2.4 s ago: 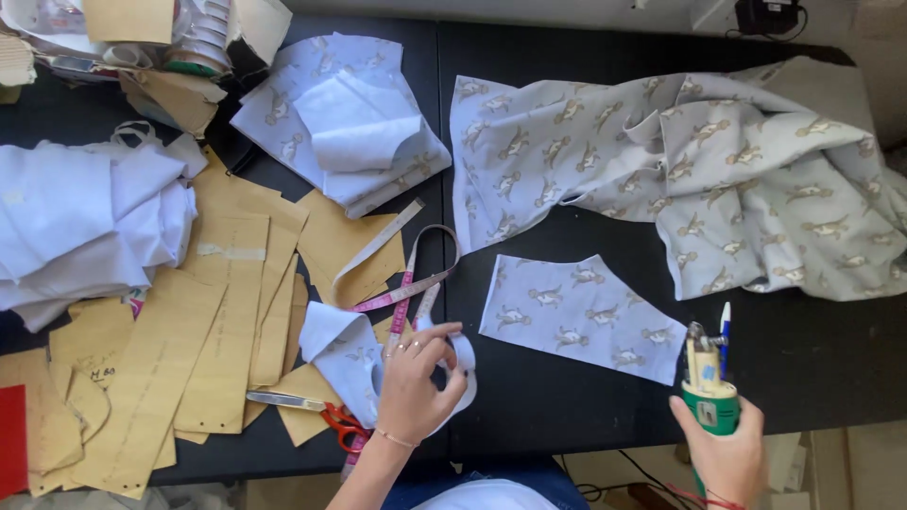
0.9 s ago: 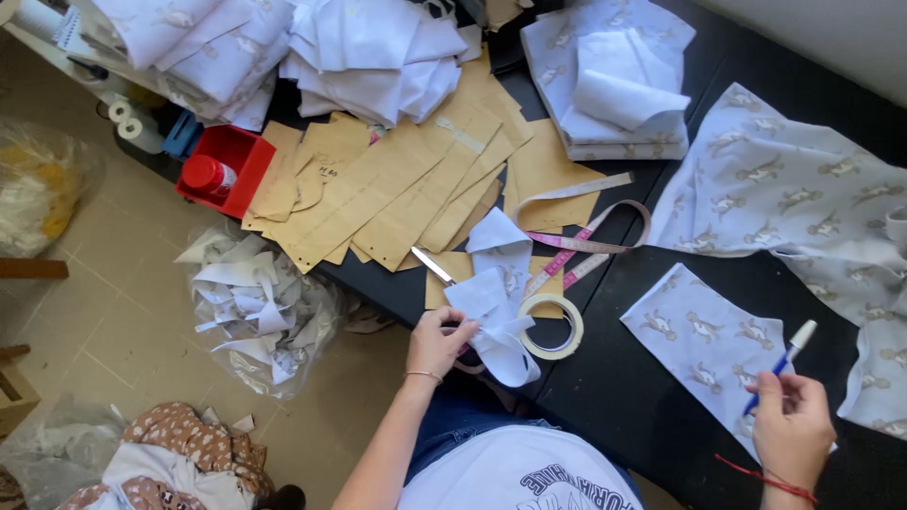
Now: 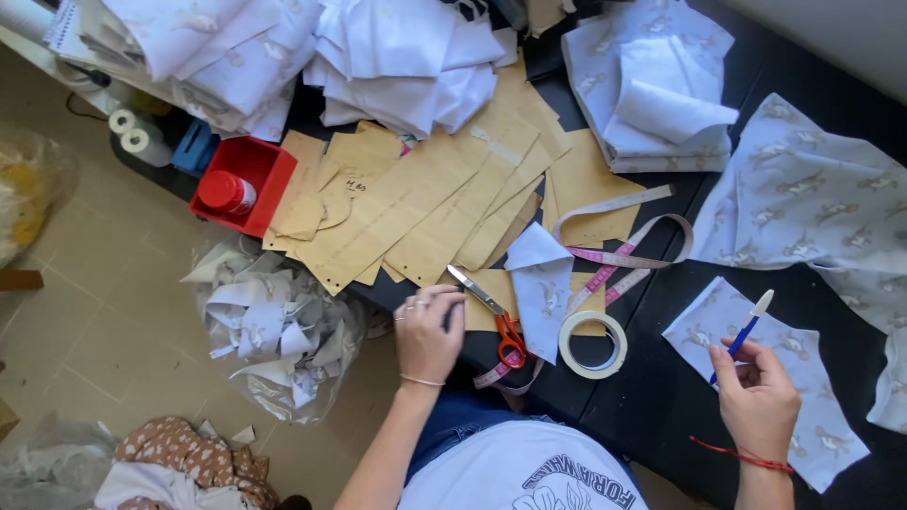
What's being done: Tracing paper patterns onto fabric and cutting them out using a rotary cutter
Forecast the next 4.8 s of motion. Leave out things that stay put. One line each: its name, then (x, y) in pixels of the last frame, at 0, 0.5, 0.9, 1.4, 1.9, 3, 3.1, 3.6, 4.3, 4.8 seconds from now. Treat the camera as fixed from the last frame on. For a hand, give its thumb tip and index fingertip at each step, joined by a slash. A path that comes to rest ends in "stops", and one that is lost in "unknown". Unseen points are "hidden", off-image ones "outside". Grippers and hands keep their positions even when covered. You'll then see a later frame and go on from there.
blue pen with white cap: (743, 336) (824, 401) outside outside outside outside outside (868, 493) (816, 372) outside
roll of masking tape: (592, 344) (592, 344) (635, 352) (819, 471) (820, 476) (753, 417) (743, 410) (632, 312) (588, 301) (588, 301)
cut printed fabric piece: (772, 375) (772, 375) (772, 375) (772, 375) (772, 375) (772, 375) (772, 375) (772, 375) (754, 371) (807, 406)
curled pale blue fabric scrap: (540, 283) (520, 223) (511, 230) stops
left hand: (454, 303)/(457, 293) (523, 274)/(518, 251) (671, 386)/(654, 379) (842, 489)/(810, 483) (853, 495)/(817, 489) (819, 442)/(790, 436) (812, 437)/(797, 423) (699, 338)/(697, 334) (724, 395)/(742, 389) (824, 450)/(812, 383)
right hand: (715, 350)/(723, 342) (792, 409)/(802, 406) (890, 428)/outside outside outside (863, 445)/(856, 441) (855, 440)/(845, 443) (833, 413)/(821, 420) (819, 382)/(841, 376) (813, 407)/(826, 408)

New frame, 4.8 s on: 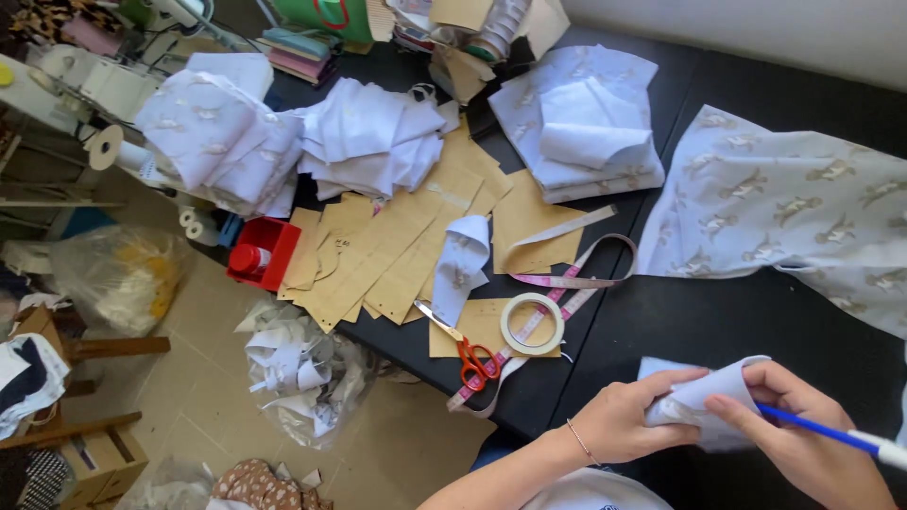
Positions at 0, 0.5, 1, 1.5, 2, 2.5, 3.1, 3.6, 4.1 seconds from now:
blue pen with white cap: (829, 433) (709, 385) (676, 415) stops
cut printed fabric piece: (704, 401) (206, 118) (240, 148) hidden hidden hidden hidden hidden hidden
large printed fabric sheet: (787, 213) (787, 213) (787, 213) (787, 213) outside outside outside outside outside
left hand: (688, 438)/(694, 375) (209, 141)/(199, 134) (317, 182)/(310, 144) (592, 303)/(609, 289) (728, 233)/(683, 222) (827, 84)/(783, 58) (688, 250)/(673, 244) outside (686, 277)/(658, 249)
right hand: (716, 403)/(733, 404) (663, 362)/(656, 357) (656, 405)/(663, 402) (692, 438)/(707, 425) outside outside outside outside outside

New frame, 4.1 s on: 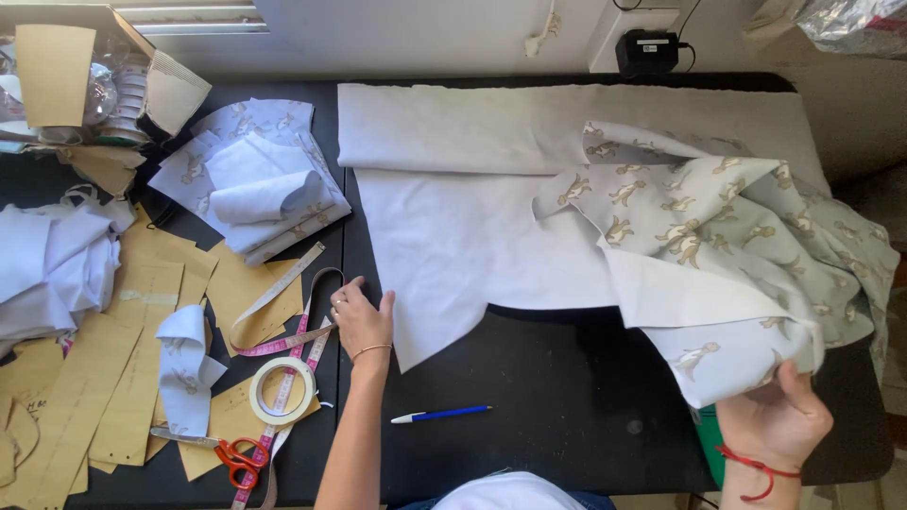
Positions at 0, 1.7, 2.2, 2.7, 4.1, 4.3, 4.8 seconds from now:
large printed fabric sheet: (609, 227) (573, 275) (580, 238) (579, 208) (594, 190) (591, 185) (602, 214)
left hand: (389, 295)/(358, 281) (372, 444)/(347, 406) (369, 387)/(368, 339) (358, 197)/(350, 210) (377, 331)/(369, 336) (369, 346)/(360, 345) (405, 401)/(410, 384)

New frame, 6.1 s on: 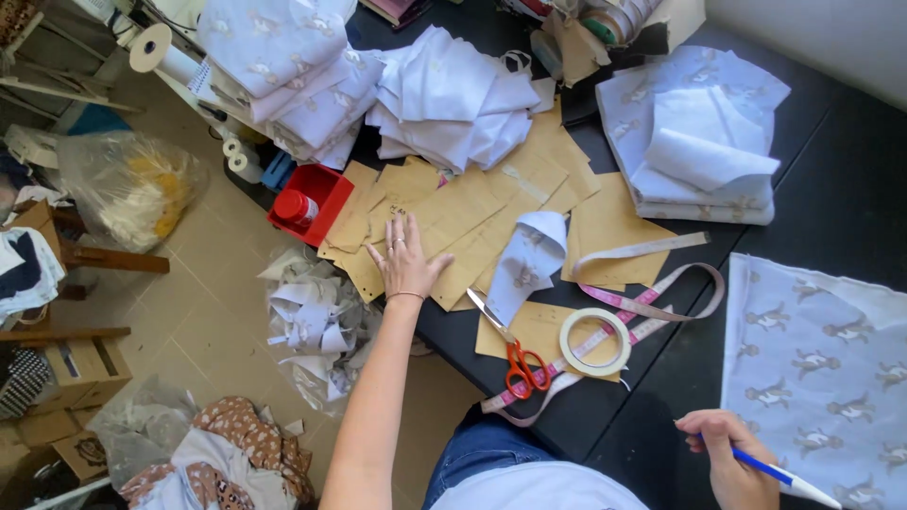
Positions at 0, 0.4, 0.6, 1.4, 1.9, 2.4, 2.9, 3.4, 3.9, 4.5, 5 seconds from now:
blue pen with white cap: (777, 475) (744, 462) (725, 472) (812, 409) (816, 397) (819, 411) (624, 334) (669, 360) (643, 344) stops
curled pale blue fabric scrap: (527, 262) (527, 262) (527, 262) (527, 262) (527, 262) (527, 262) (527, 262) (527, 262) (529, 262) (580, 264) (584, 266)
rectangular paper pattern: (432, 227) (440, 215) (433, 215) (796, 395) (812, 379) (827, 381) (597, 300) (621, 264) (621, 264) hidden hidden
taped rectangular paper pattern: (499, 215) (499, 215) (499, 215) (499, 215) (499, 215) (499, 215) (498, 216) (531, 189) (593, 319) (609, 321) (611, 321)
stack of paper patterns: (557, 170) (557, 170) (557, 170) (557, 170) (557, 170) (557, 170) (557, 170) (557, 170) (557, 170) (557, 170) (506, 203)
left hand: (451, 257)/(413, 215) (456, 241)/(423, 193) (436, 216)/(442, 210) (708, 440)/(714, 401) (711, 453)/(721, 430) (626, 345)/(628, 341) (478, 257)/(449, 226) (505, 249)/(503, 243) (504, 291)/(498, 269) (576, 306)/(562, 299) (540, 291)/(535, 264)
right hand: (711, 411)/(684, 428) (676, 403)/(653, 416) (681, 408)/(645, 408) (783, 420)/(820, 397) (784, 406)/(822, 388) (789, 418)/(802, 414) (615, 346)/(612, 327) (656, 363)/(644, 359) (618, 356)/(622, 340) (625, 356)/(618, 338) (626, 359)/(623, 343)

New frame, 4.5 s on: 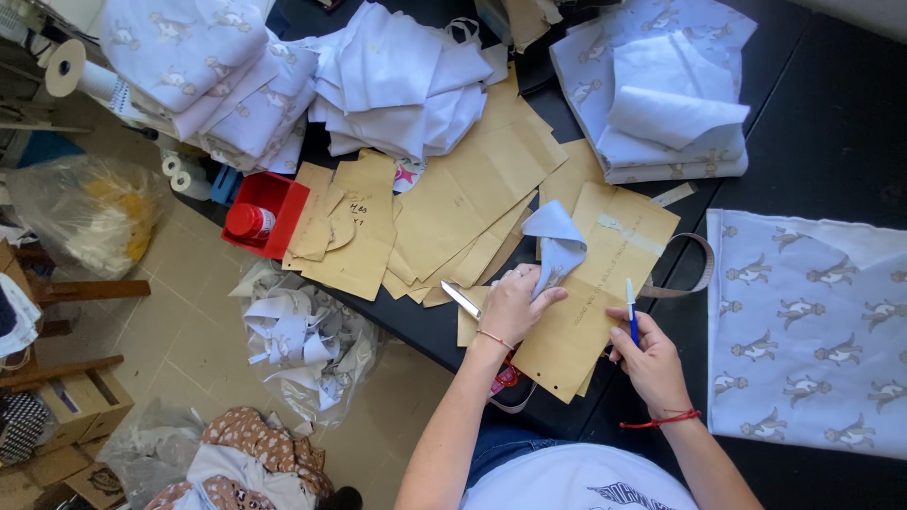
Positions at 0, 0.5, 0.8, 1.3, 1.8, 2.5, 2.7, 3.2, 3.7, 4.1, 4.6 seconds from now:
blue pen with white cap: (632, 313) (633, 315) (634, 317) (631, 317) (630, 316) (628, 317) (629, 317) (594, 307) (548, 284) (672, 313) (735, 337)
rectangular paper pattern: hidden hidden hidden hidden hidden hidden hidden (556, 301) (507, 246) stops
taped rectangular paper pattern: (595, 295) (596, 294) (595, 295) (593, 294) (592, 292) (590, 292) (590, 292) (571, 273) (523, 247) stops
pointed trouser paper pattern: hidden hidden (466, 142) (426, 133) (443, 139) (431, 142) (430, 143) (457, 118) (470, 139) (469, 171) (470, 138)
stack of paper patterns: (468, 191) (481, 183) (473, 133) (425, 127) (445, 133) (428, 143) (427, 137) (454, 119) (464, 138) (457, 186) (456, 179)
left hand: (558, 286)/(544, 279) (521, 274)/(512, 246) (425, 222)/(428, 192) (368, 192)/(363, 158) (382, 188)/(389, 181) (378, 190)/(384, 175) (381, 185)/(378, 169) (445, 217)/(419, 182) (439, 231)/(443, 197) (421, 233)/(447, 204) (428, 222)/(447, 209)
right hand: (613, 330)/(606, 312) (616, 333)/(612, 315) (619, 333)/(614, 317) (617, 333)/(612, 315) (616, 333)/(609, 316) (615, 333)/(609, 316) (613, 332)/(608, 316) (575, 321)/(577, 296) (545, 307)/(542, 270) (648, 318)/(642, 314) (715, 344)/(702, 338)

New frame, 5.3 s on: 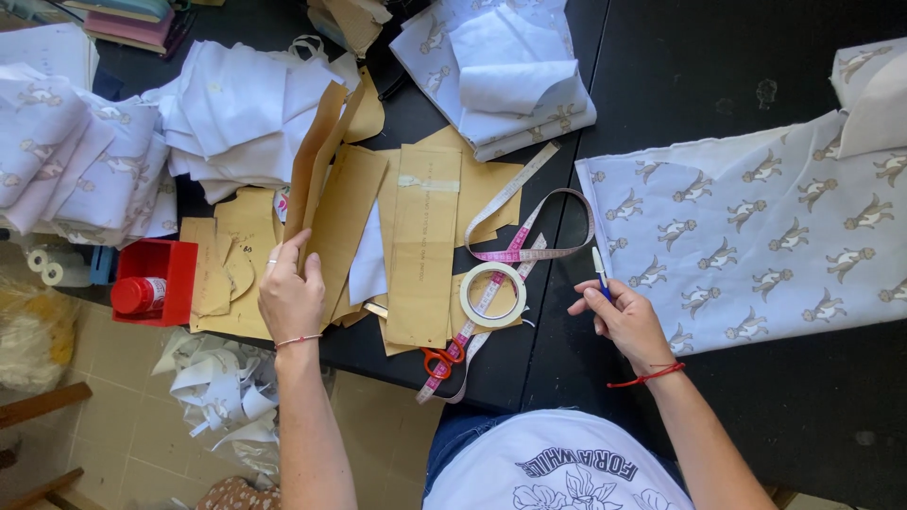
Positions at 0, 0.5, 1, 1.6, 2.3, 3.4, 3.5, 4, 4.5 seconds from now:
blue pen with white cap: (602, 276) (550, 293) (576, 272) (711, 273) (769, 233) (721, 308) (718, 302) (706, 297) (710, 298)
pointed trouser paper pattern: (315, 167) (343, 198) (457, 199) (637, 291) (747, 278) (764, 287) stops
left hand: (313, 259)/(311, 233) (324, 265)/(328, 241) (418, 268)/(385, 221) (573, 341)/(572, 299) (607, 362)/(615, 342) (639, 400)/(624, 402) (595, 345)/(587, 351) (696, 478)/(678, 486) outside
right hand: (586, 289)/(576, 286) (533, 316)/(529, 300) (564, 280)/(546, 281) (705, 294)/(698, 269) (778, 243)/(769, 226) (686, 300)/(715, 271) (685, 294)/(717, 267) (678, 288)/(708, 262) (681, 289)/(707, 267)

